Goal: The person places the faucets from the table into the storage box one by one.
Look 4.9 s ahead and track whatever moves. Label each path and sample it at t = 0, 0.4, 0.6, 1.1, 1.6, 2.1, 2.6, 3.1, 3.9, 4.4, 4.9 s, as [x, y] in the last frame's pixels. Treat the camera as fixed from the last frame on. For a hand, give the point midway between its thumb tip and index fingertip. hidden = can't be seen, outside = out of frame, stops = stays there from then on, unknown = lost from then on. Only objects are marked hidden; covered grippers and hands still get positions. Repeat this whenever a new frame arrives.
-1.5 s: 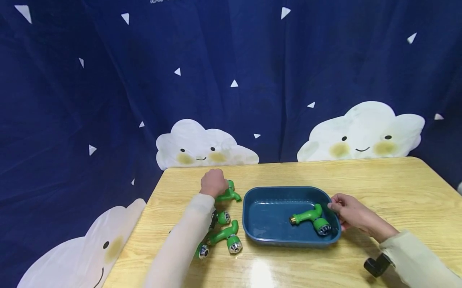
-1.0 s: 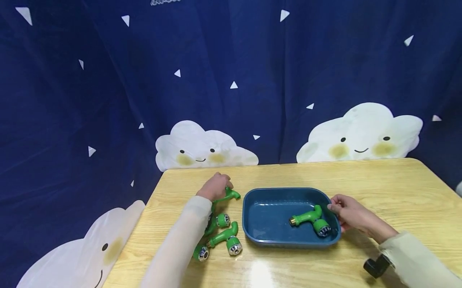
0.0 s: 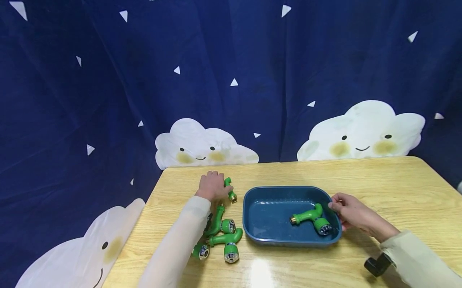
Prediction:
green faucet with brass thread: [228, 188] [229, 187] [230, 188] [231, 189] [231, 189] [231, 180] [231, 179] [245, 181] [278, 205] [283, 206] [286, 214]
left hand: [229, 184] [235, 193] [235, 196] [235, 194] [235, 194] [236, 181] [238, 180] [252, 182] [283, 207] [290, 210] [293, 218]

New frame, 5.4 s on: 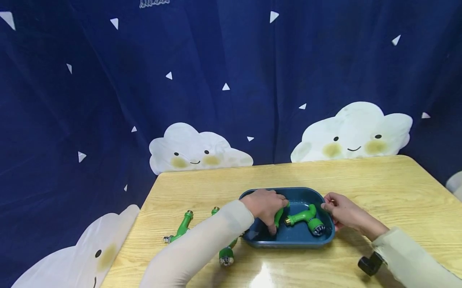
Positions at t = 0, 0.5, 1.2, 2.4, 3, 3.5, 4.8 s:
left hand: [285, 219] [287, 222] [290, 220] [295, 219] [282, 191] [236, 182] [184, 225]

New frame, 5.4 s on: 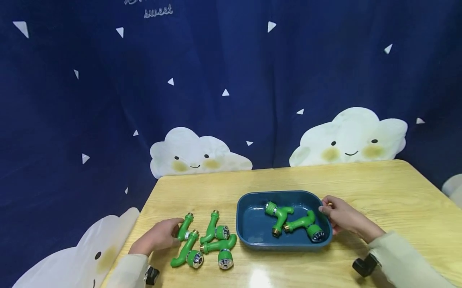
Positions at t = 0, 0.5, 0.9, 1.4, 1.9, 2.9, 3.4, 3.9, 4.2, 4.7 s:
small green faucet with silver spout: [183, 230] [192, 212] [194, 210] [193, 211] [194, 213] [188, 208] [187, 205] [184, 208] [182, 209] [185, 205]
left hand: [185, 234] [190, 219] [192, 217] [193, 217] [194, 219] [184, 208] [182, 204] [179, 207] [178, 207] [193, 205]

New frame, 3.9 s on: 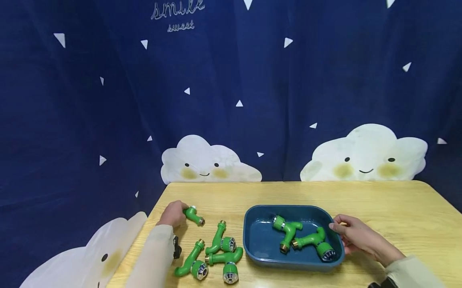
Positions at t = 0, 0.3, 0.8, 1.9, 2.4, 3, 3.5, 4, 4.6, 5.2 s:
left hand: [185, 213] [185, 213] [200, 212] [200, 216] [199, 216] [199, 214] [199, 215] [199, 215] [199, 215] [200, 211]

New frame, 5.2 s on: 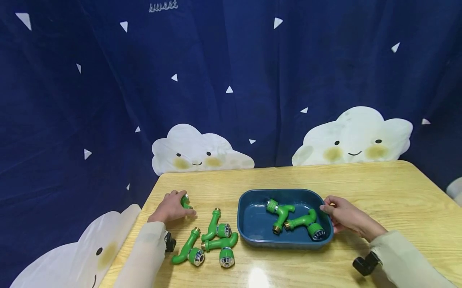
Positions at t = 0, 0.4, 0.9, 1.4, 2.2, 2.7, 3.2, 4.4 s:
small green faucet with silver spout: [185, 202] [187, 199] [192, 196] [199, 194] [211, 196] [220, 198] [228, 202] [255, 214]
left hand: [194, 201] [196, 198] [202, 194] [209, 192] [222, 194] [231, 196] [240, 202] [266, 215]

